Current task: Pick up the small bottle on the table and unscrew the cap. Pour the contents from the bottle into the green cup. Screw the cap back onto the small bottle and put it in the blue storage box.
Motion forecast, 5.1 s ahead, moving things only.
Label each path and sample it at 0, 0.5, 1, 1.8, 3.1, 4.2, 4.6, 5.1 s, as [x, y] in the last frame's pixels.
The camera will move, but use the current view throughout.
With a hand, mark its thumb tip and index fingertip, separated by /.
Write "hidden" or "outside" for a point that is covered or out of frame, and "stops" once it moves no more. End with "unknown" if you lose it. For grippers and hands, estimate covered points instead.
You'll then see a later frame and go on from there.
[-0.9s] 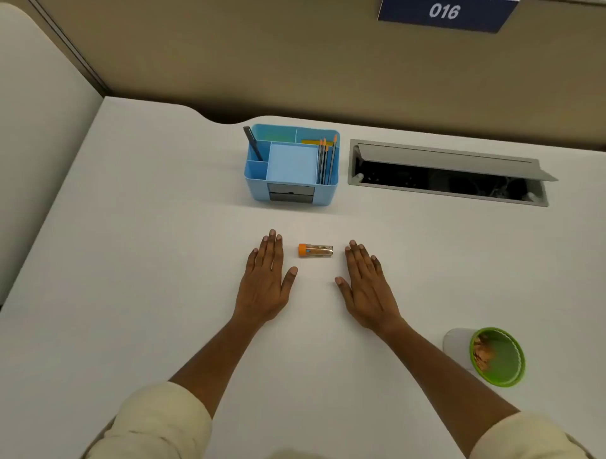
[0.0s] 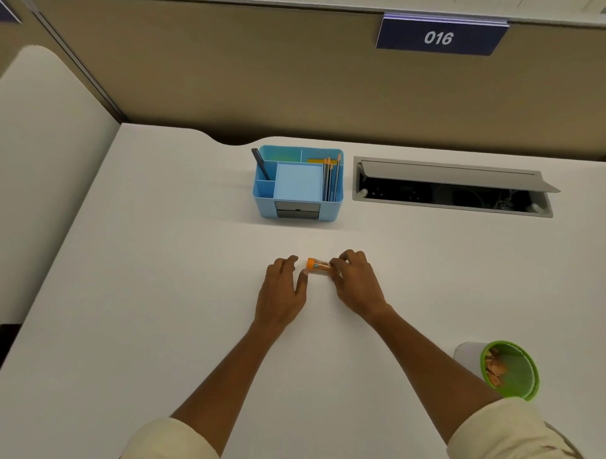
small clear bottle: [325, 268] [347, 277] [364, 297] [399, 338] [546, 393] [480, 355] [408, 325] [368, 316]
orange bottle cap: [311, 264] [330, 269] [350, 290] [396, 335] [424, 352] [413, 339] [372, 332] [336, 323]
left hand: [304, 271]/[295, 257] [331, 264]/[332, 260] [372, 309]/[373, 298] [382, 314]/[388, 310] [406, 335]/[414, 332] [393, 318]/[399, 306] [357, 315]/[364, 299] [328, 308]/[334, 293]
right hand: [332, 271]/[333, 264] [354, 290]/[356, 271] [368, 321]/[356, 307] [375, 331]/[387, 300] [540, 391]/[546, 369] [466, 358]/[478, 337] [399, 331]/[406, 303] [361, 322]/[365, 293]

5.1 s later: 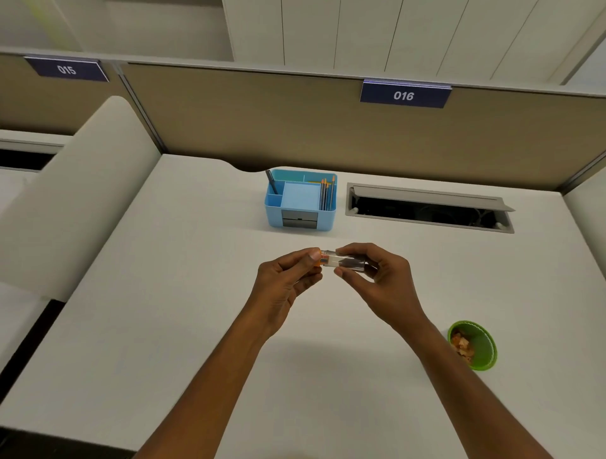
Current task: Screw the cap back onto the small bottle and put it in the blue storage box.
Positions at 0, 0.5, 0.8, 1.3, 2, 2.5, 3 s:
small clear bottle: [343, 261] [340, 255] [342, 251] [341, 250] [334, 246] [321, 223] [306, 194]
orange bottle cap: [319, 257] [317, 251] [319, 247] [320, 246] [316, 241] [304, 218] [292, 193]
left hand: [315, 254]/[320, 249] [314, 249]/[319, 244] [315, 243]/[321, 240] [318, 241]/[324, 238] [316, 236]/[319, 234] [294, 219]/[295, 218] [287, 248]/[273, 232]
right hand: [339, 269]/[342, 249] [336, 265]/[337, 243] [340, 260]/[341, 238] [333, 259]/[335, 239] [326, 255]/[329, 234] [328, 230]/[329, 216] [310, 199]/[314, 188]

